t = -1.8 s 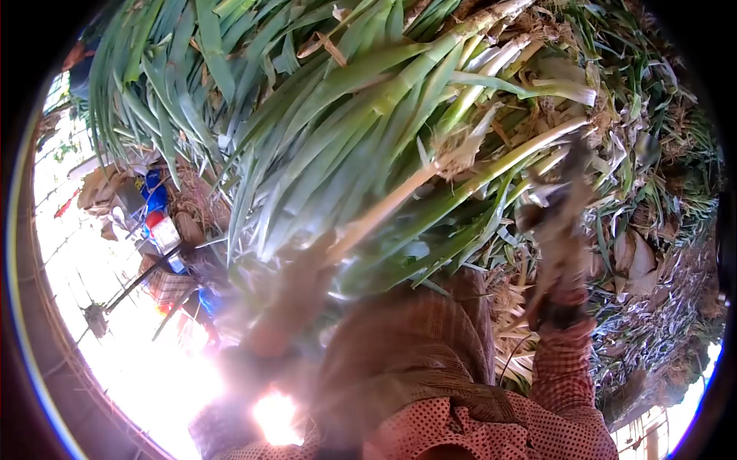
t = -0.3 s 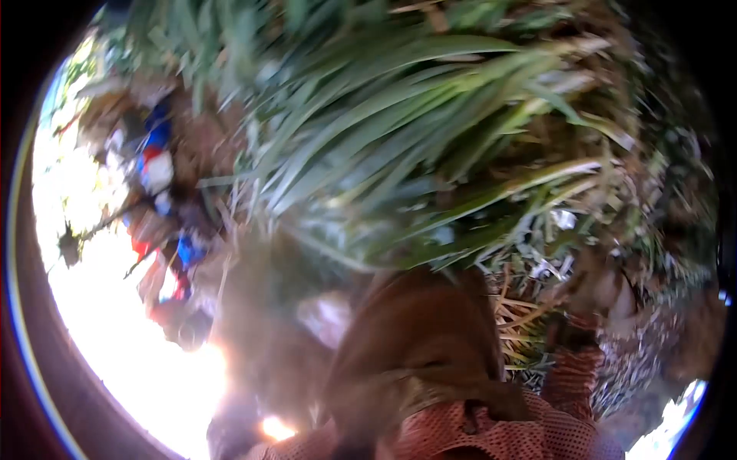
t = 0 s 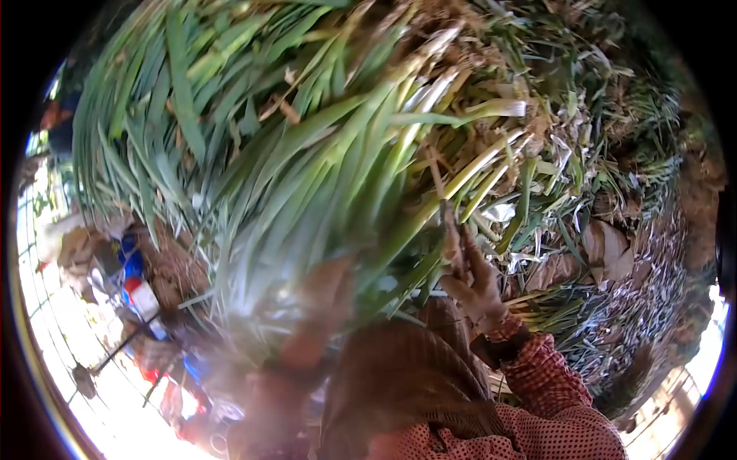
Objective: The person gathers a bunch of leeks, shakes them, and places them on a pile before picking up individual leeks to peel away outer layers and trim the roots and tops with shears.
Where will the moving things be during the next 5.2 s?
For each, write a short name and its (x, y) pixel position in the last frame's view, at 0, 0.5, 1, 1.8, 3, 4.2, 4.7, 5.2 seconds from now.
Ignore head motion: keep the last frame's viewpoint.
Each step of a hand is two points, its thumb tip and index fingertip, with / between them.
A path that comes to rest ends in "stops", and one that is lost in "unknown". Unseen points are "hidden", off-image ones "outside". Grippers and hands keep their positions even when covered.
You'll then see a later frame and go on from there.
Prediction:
metal shears: (449, 224) (464, 131) (459, 213) (422, 170) (462, 133) (443, 161) (448, 148) (443, 123)
bunch of leeks: (351, 155) (380, 139) (396, 153) (390, 141) (397, 167) hidden hidden hidden
thick leek: hidden hidden hidden hidden hidden (405, 156) (411, 153) (421, 186)
left hand: (343, 274)/(344, 259) (400, 185)/(390, 169) (426, 196)/(422, 172) (399, 145)/(376, 124) (417, 205)/(412, 207) (403, 188)/(392, 185) (399, 159)/(388, 163) outside
right hand: (445, 280)/(463, 224) (451, 152)/(473, 129) (443, 269)/(472, 221) (408, 207)/(430, 161) (453, 165)/(474, 129) (435, 198)/(456, 162) (435, 187)/(459, 153) (431, 157)/(456, 127)

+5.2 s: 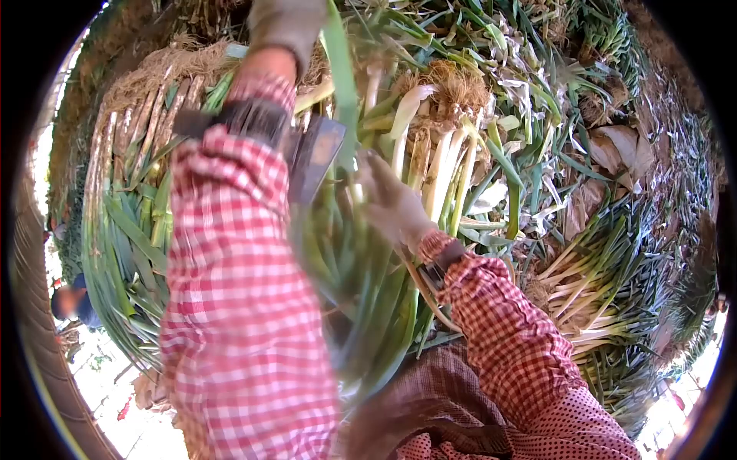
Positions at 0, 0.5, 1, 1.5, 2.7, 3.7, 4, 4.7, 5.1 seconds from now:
metal shears: (363, 167) (384, 157) (459, 187) (495, 239) (399, 195) (396, 261) (368, 169) (373, 188) (396, 298)
thick leek: (387, 230) (413, 253) hidden hidden hidden hidden hidden hidden hidden
green and white leek: hidden hidden hidden hidden (363, 206) (369, 213) (368, 218) (367, 233) (372, 226)
left hand: outside/(306, 8) (390, 236)/(384, 237) (370, 71)/(369, 76) (431, 235)/(418, 217) (431, 248)/(416, 222) (364, 229)/(358, 210) (362, 252)/(352, 238) (348, 270)/(352, 252) (356, 272)/(353, 261)
right hand: (369, 209)/(380, 159) (385, 197)/(397, 153) (452, 220)/(472, 175) (477, 277)/(495, 228) (408, 234)/(413, 175) (401, 287)/(403, 230) (374, 206)/(380, 158) (381, 232)/(386, 180) (410, 336)/(406, 278)

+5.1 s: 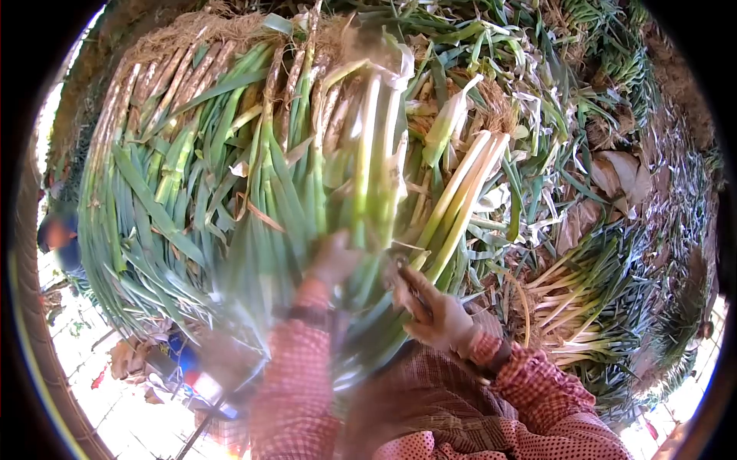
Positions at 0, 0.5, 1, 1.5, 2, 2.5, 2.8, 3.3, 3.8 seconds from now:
metal shears: (401, 276) (365, 230) (352, 164) (410, 288) (408, 146) (420, 262) (415, 156) (384, 224) (386, 267)
green and white leek: hidden (315, 185) (337, 177) (359, 222) (375, 206) (362, 192) (378, 205) (370, 215) (370, 215)
left hand: (360, 250)/(358, 240) (359, 235)/(344, 216) (356, 188)/(336, 178) (345, 213)/(347, 214) (362, 231)/(355, 227) (370, 204)/(353, 202) (378, 246)/(363, 236) (284, 147)/(262, 140) (348, 234)/(325, 212)
right hand: (411, 315)/(412, 258) (374, 263)/(377, 207) (366, 208)/(370, 157) (423, 327)/(427, 270) (404, 181)/(419, 141) (426, 309)/(429, 250) (411, 203)/(428, 157) (388, 270)/(393, 211) (389, 306)/(394, 248)

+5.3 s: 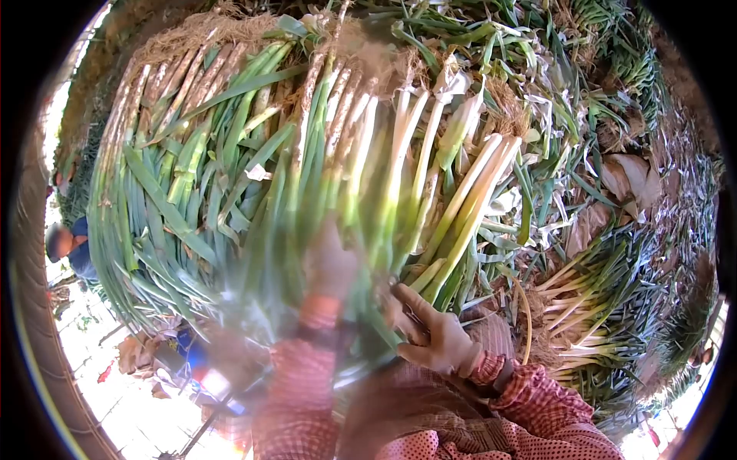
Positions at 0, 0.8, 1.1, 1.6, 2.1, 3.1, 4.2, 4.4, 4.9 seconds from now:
metal shears: (397, 305) (379, 215) (342, 274) (371, 228) (360, 177) (361, 227) (397, 188) (425, 204) (415, 183)
thin leek: hidden hidden hidden hidden hidden hidden (364, 195) (343, 212) (370, 340)
left hand: (349, 238)/(334, 214) (321, 217)/(299, 205) (305, 231)/(290, 228) (348, 240)/(333, 229) (347, 242)/(341, 229) (333, 227)/(322, 197) (356, 224)/(346, 220) (327, 246)/(321, 244) (339, 400)/(339, 400)
right hand: (403, 327)/(405, 266) (381, 256)/(388, 201) (362, 321)/(357, 261) (379, 272)/(386, 215) (374, 219)/(377, 166) (375, 272)/(376, 217) (392, 231)/(399, 177) (414, 238)/(422, 192) (455, 222)/(404, 205)

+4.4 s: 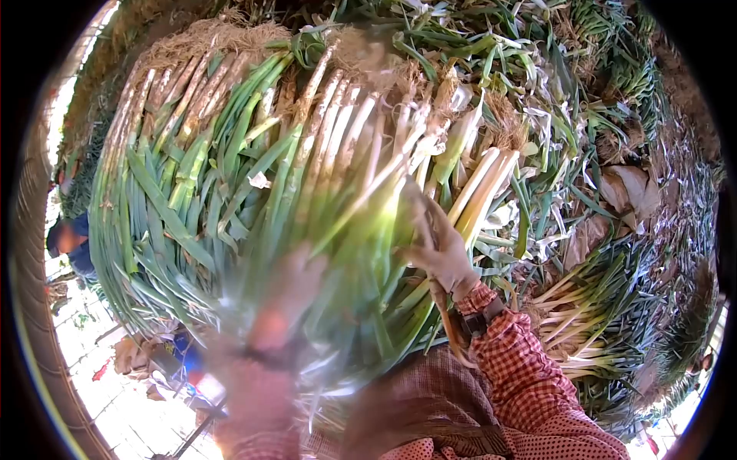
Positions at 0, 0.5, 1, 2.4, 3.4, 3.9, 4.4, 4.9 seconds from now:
metal shears: (420, 219) (410, 199) (439, 186) (449, 210) (391, 309) (382, 293) (377, 204) (386, 179)
thin leek: (340, 224) (365, 350) outside hidden hidden hidden hidden hidden
thick leek: hidden hidden hidden (321, 203) (329, 225) (335, 226) (339, 229) (351, 232)
left hand: (323, 257)/(318, 256) (333, 408)/(333, 408) outside (392, 243)/(386, 249) (325, 238)/(321, 236) (339, 249)/(331, 237) (334, 275)/(327, 258) (341, 282)/(332, 268)
right hand: (409, 251)/(418, 206) (448, 238)/(398, 219) (461, 214)/(437, 187) (433, 259)/(449, 204) (397, 345)/(399, 283) (380, 327)/(388, 271) (372, 241)/(388, 192) (372, 214)/(395, 171)

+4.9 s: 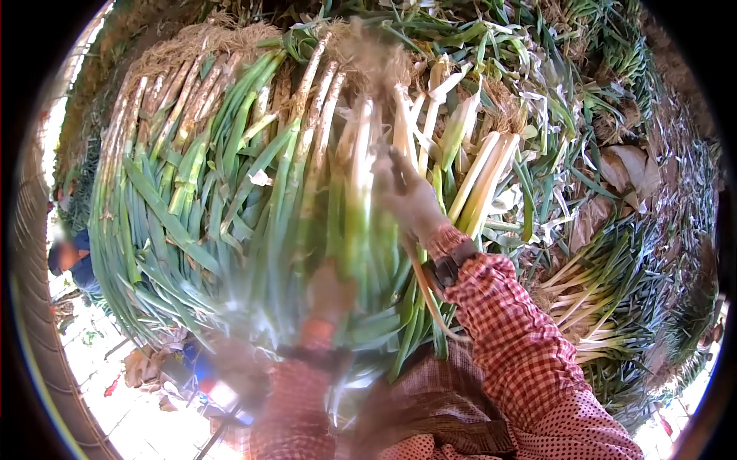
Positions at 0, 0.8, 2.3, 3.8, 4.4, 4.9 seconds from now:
metal shears: (389, 167) (361, 230) (391, 261) (392, 195) (339, 212) (368, 242)
thick leek: (357, 224) (372, 238) hidden hidden hidden hidden
green and white leek: hidden (332, 206) (337, 239) (351, 243) hidden hidden
left hand: (350, 276)/(339, 262) (340, 226)/(321, 224) (343, 257)/(336, 239) (352, 270)/(342, 253) (313, 239)/(296, 230) (317, 241)/(309, 235)
right hand: (378, 202)/(397, 159) (383, 274)/(376, 230) (395, 306)/(395, 248) (396, 237)/(403, 186) (352, 242)/(350, 199) (377, 274)/(374, 223)

